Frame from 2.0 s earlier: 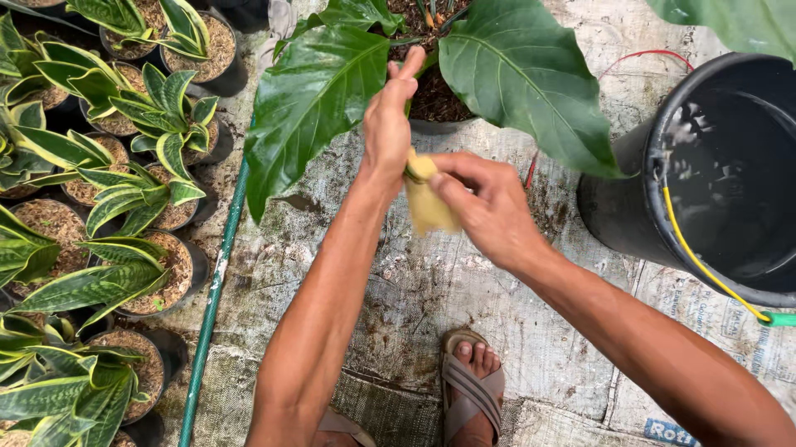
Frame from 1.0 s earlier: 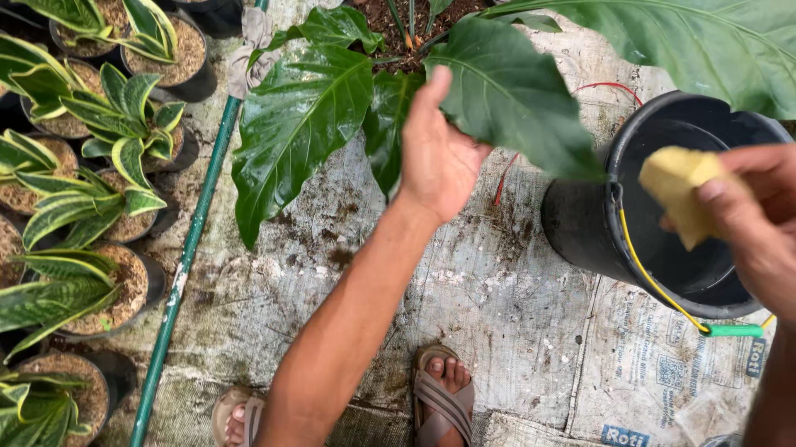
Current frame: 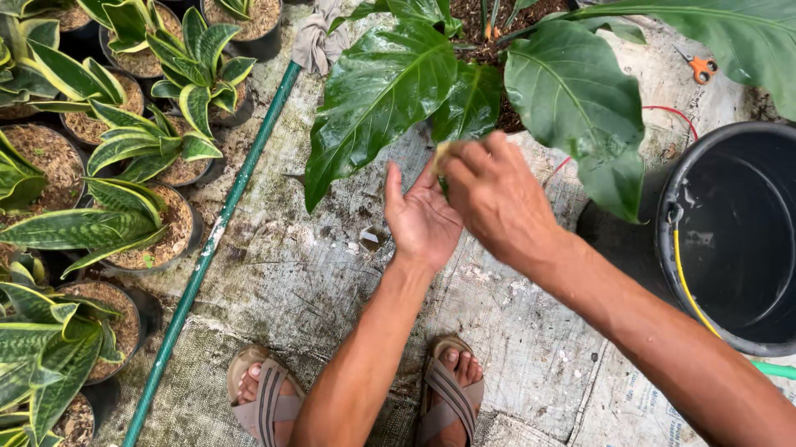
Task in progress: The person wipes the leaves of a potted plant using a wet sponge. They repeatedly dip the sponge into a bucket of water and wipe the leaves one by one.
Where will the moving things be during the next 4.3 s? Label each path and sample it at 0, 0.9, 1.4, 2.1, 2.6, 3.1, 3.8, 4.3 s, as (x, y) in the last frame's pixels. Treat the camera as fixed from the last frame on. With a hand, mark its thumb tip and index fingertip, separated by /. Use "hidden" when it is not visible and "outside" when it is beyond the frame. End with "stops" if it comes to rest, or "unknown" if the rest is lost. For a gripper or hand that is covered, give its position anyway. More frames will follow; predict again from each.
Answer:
yellow sponge: (444, 156) (555, 177) (455, 187) (431, 224) (553, 60) (510, 85) (487, 41) (475, 73)
left hand: (391, 163)/(451, 151) (491, 114)/(557, 104) (413, 169)/(438, 148) (383, 160)/(440, 140) (484, 107)/(540, 88) (497, 124)/(531, 110) (498, 129)/(530, 119) (501, 128)/(525, 113)
right hand: (456, 191)/(444, 165) (612, 186)/(595, 169) (501, 207)/(486, 166) (454, 225)/(442, 210) (572, 71)/(567, 45) (536, 86)/(517, 76) (513, 44)/(496, 38) (498, 61)/(484, 45)

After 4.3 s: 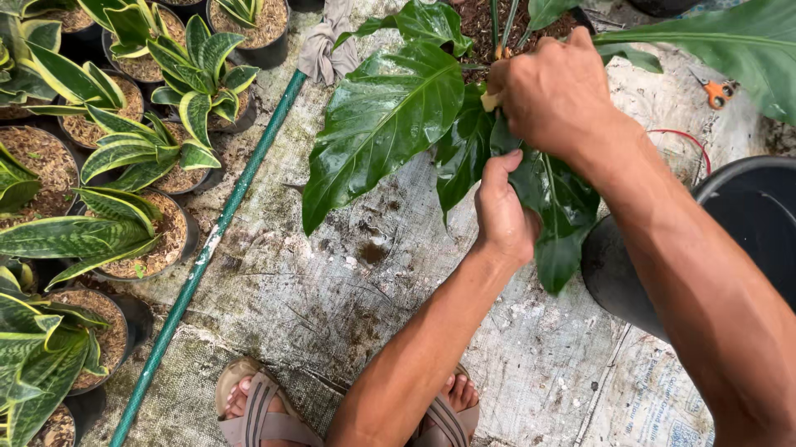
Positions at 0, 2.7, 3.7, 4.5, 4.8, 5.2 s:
yellow sponge: (491, 99) (583, 43) (562, 195) (602, 234) (692, 257) (615, 253)
left hand: (514, 154)/(538, 141) (520, 130)/(567, 120) (503, 168)/(578, 169) (551, 195)/(611, 195) (599, 230)/(616, 214) (543, 218)/(628, 216)
right hand: (516, 89)/(503, 72) (629, 59)/(611, 45) (615, 240)/(588, 212) (646, 285)/(620, 251) (713, 280)/(699, 249) (649, 308)/(625, 261)

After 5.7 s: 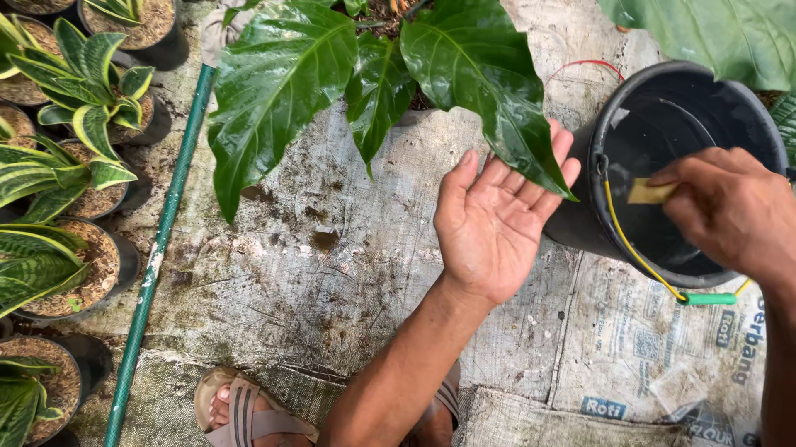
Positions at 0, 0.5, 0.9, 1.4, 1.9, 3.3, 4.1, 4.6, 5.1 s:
yellow sponge: (652, 191) (635, 131) (432, 120) outside (503, 9) hidden hidden (657, 162) (637, 227)
potted broad-leaf plant: (396, 20) (396, 20) (396, 20) (396, 20) (396, 20) (401, 6) (394, 5) outside outside
left hand: (468, 155)/(536, 128) (395, 121)/(440, 97) (379, 118)/(440, 107) (434, 52)/(465, 45) (430, 68)/(472, 59) (325, 16)/(332, 28) (307, 26)/(314, 37) (313, 133)/(311, 132) (434, 153)/(437, 152)
right hand: (676, 200)/(659, 188) (668, 130)/(648, 100) (458, 136)/(433, 101) outside (540, 16)/(498, 5) (459, 151)/(451, 122) (452, 137)/(448, 118) (630, 176)/(634, 156) (621, 212)/(624, 200)

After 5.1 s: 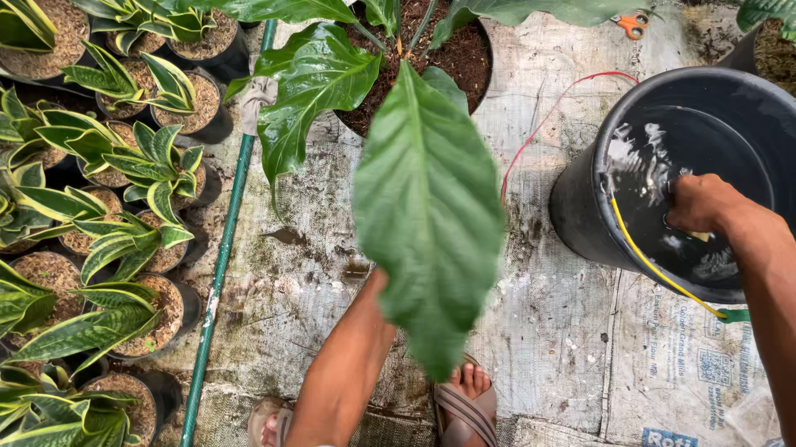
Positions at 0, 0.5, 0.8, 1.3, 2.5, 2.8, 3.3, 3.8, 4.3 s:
yellow sponge: (700, 232) (716, 232) (638, 188) (451, 82) (384, 106) (387, 103) (409, 109) (416, 102) (407, 139)
left hand: (445, 185)/(453, 183) (381, 151)/(382, 152) (362, 159)/(361, 165) (405, 116)/(402, 116) (406, 131)/(385, 111) (401, 133)/(385, 116) (403, 137)/(389, 113) (400, 144)/(389, 119) (407, 148)/(389, 116)
right hand: (676, 217)/(680, 202) (677, 220)/(673, 211) (674, 175)/(681, 172) (445, 88)/(442, 64) (398, 100)/(383, 100) (401, 94)/(388, 93) (415, 107)/(401, 104) (424, 124)/(409, 121) (425, 130)/(411, 129)

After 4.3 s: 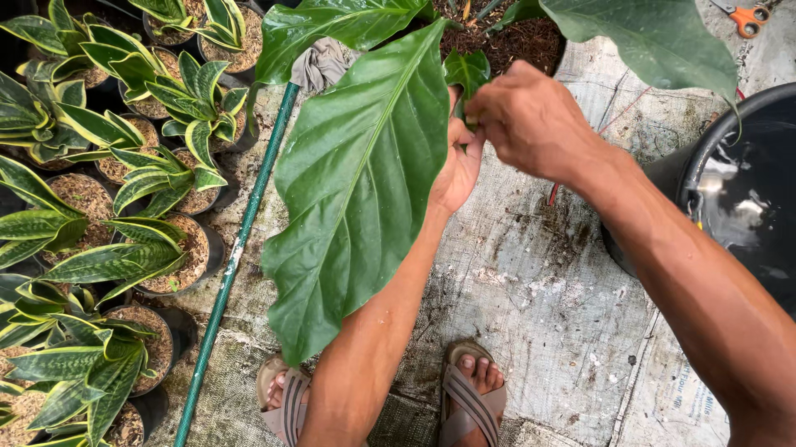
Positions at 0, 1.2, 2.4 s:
yellow sponge: (473, 119) (510, 52) (463, 66)
left hand: (467, 126)/(454, 85) (451, 119)/(445, 83) (484, 121)/(454, 83)
right hand: (496, 112)/(480, 109) (512, 59)/(504, 42) (488, 70)/(469, 60)

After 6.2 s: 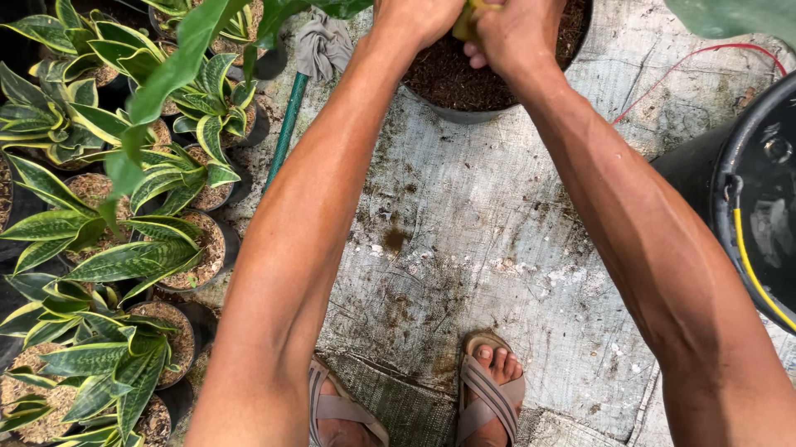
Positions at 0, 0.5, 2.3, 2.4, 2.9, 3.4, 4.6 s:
yellow sponge: (470, 19) hidden (586, 22) (725, 10) outside (586, 94) hidden
left hand: outside/(444, 1) outside/(442, 2) outside/(482, 18) (493, 26)/(482, 36) (493, 36)/(491, 82) (505, 82)/(509, 68) (367, 159)/(387, 154)
right hand: outside/(471, 10) outside/(464, 9) outside (633, 72)/(615, 67) (789, 250)/(781, 235) (578, 112)/(573, 70) (769, 226)/(767, 203)

